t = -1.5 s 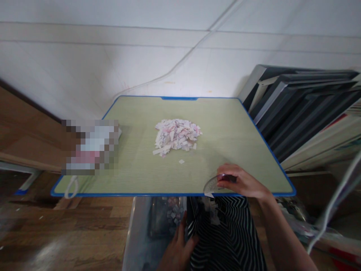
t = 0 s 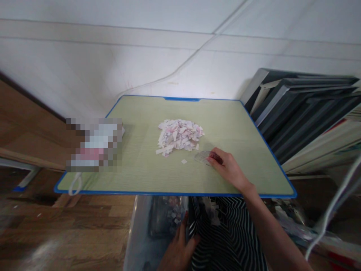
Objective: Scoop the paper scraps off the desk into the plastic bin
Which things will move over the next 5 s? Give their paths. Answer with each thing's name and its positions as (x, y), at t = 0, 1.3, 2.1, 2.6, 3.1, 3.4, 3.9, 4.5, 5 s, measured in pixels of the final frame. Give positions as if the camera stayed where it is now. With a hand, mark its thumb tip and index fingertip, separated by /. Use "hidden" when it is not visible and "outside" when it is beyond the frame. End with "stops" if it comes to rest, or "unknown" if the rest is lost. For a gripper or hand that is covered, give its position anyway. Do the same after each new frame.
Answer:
clear plastic protractor: (205, 158) (168, 178) (177, 172) (194, 162) (229, 185) (225, 185) (215, 153) (212, 156) (211, 159)
small square paper scrap: (184, 161) (184, 161) (184, 161) (185, 163) (214, 189) (216, 195) hidden hidden hidden
short white paper strip: hidden hidden hidden hidden (197, 147) (197, 147) (197, 147) (201, 165) (204, 173)
left hand: (194, 261)/(201, 235) (198, 266)/(203, 231) (193, 257)/(201, 232) (197, 262)/(203, 232) (198, 269)/(201, 235) (197, 265)/(202, 233) (195, 267)/(201, 234) (196, 262)/(201, 236) (196, 259)/(201, 236)
right hand: (207, 158)/(211, 162) (171, 180)/(173, 182) (180, 173)/(185, 177) (197, 163)/(201, 169) (228, 182)/(237, 187) (225, 183)/(236, 189) (216, 153)/(222, 157) (212, 155)/(219, 158) (212, 160)/(219, 164)

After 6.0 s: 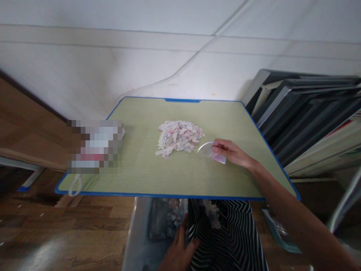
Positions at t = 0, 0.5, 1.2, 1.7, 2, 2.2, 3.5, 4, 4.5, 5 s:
clear plastic protractor: (210, 151) (204, 151) (212, 168) (206, 163) (206, 163) (216, 179) (210, 150) (209, 148) (213, 155) (221, 180)
short white paper strip: hidden (196, 167) (209, 184) hidden hidden hidden hidden hidden hidden hidden
short white paper strip: hidden (193, 165) (193, 165) (193, 165) (199, 171) (215, 192) hidden hidden hidden hidden
pink paper scrap: hidden hidden (198, 150) (198, 150) (198, 150) (198, 150) (198, 150) (196, 156) (199, 167) (199, 167)
right hand: (211, 150)/(216, 154) (204, 150)/(203, 147) (210, 168)/(209, 166) (206, 164)/(207, 163) (205, 164)/(207, 162) (215, 178)/(217, 175) (209, 148)/(211, 148) (210, 148)/(210, 147) (213, 153)/(214, 153) (221, 180)/(225, 177)

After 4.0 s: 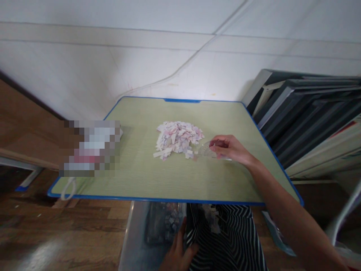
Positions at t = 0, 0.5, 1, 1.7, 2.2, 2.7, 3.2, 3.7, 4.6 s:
clear plastic protractor: (208, 151) (212, 157) (220, 184) (223, 185) (211, 144) (209, 143) (209, 148) (204, 160) (207, 173)
pink paper scrap: (195, 158) (197, 169) (197, 169) (197, 169) (197, 169) (197, 169) (197, 169) (198, 171) (195, 175)
right hand: (209, 150)/(210, 149) (212, 155)/(213, 155) (221, 184)/(224, 181) (223, 187)/(226, 185) (211, 144)/(215, 144) (209, 143)/(211, 144) (210, 146)/(214, 147) (205, 160)/(209, 159) (208, 171)/(217, 179)

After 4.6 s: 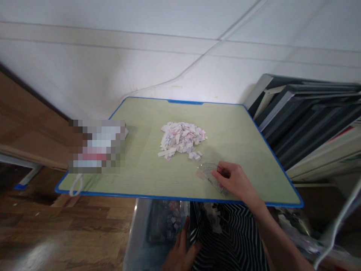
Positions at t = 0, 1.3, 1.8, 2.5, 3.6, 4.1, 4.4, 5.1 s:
clear plastic protractor: (210, 172) (174, 175) (178, 157) (201, 170) (206, 157) (207, 148) (208, 149) (208, 146)
left hand: (194, 261)/(203, 241) (195, 259)/(203, 238) (195, 260)/(201, 243) (199, 269)/(201, 245) (197, 263)/(203, 237) (196, 269)/(202, 239) (194, 259)/(203, 241) (192, 256)/(201, 242)
right hand: (212, 171)/(221, 178) (178, 173)/(181, 177) (179, 156)/(179, 157) (199, 168)/(204, 170) (206, 157)/(210, 157) (207, 147)/(211, 148) (208, 149)/(212, 150) (208, 143)/(212, 145)

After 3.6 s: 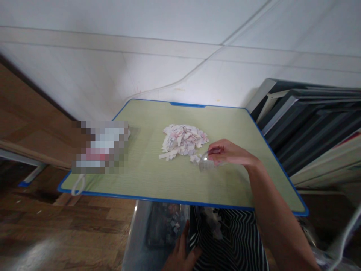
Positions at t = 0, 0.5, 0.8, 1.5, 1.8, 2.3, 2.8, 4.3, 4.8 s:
clear plastic protractor: (208, 160) (209, 152) (210, 152) (210, 149) (209, 149) (208, 151) (209, 152) (207, 155) (205, 160)
left hand: (196, 269)/(203, 242) outside/(202, 245) (193, 265)/(202, 247) (191, 262)/(200, 248) (192, 267)/(200, 249) (192, 268)/(201, 250) (194, 270)/(203, 246) (195, 270)/(201, 250) (192, 267)/(200, 250)
right hand: (207, 160)/(212, 161) (209, 150)/(213, 152) (210, 152)/(213, 153) (209, 146)/(213, 148) (208, 148)/(212, 150) (206, 149)/(212, 151) (207, 151)/(212, 153) (205, 152)/(209, 155) (205, 160)/(207, 165)

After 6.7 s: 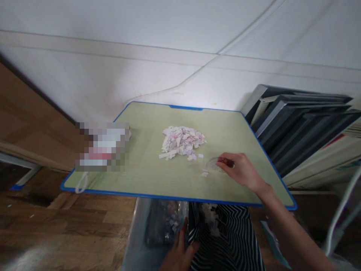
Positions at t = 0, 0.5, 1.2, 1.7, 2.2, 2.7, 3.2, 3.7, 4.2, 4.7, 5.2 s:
clear plastic protractor: (215, 165) (219, 167) (202, 167) (198, 166) (199, 167) (177, 176) (167, 194) (170, 188) (174, 183) (212, 147) (210, 159)
white paper scrap: (205, 174) (205, 174) (205, 174) (205, 174) (205, 174) (168, 186) (153, 201) hidden hidden hidden hidden
small square paper scrap: (201, 156) (201, 156) (201, 156) (201, 156) (201, 156) (201, 156) (201, 156) (201, 156) (201, 156) (201, 156) (204, 172)
right hand: (216, 162)/(218, 167) (221, 164)/(223, 168) (206, 167)/(206, 172) (201, 166)/(199, 169) (202, 165)/(201, 169) (179, 176)/(179, 180) (170, 193)/(171, 194) (173, 188)/(175, 192) (179, 183)/(180, 186) (213, 143)/(216, 148) (210, 156)/(214, 159)

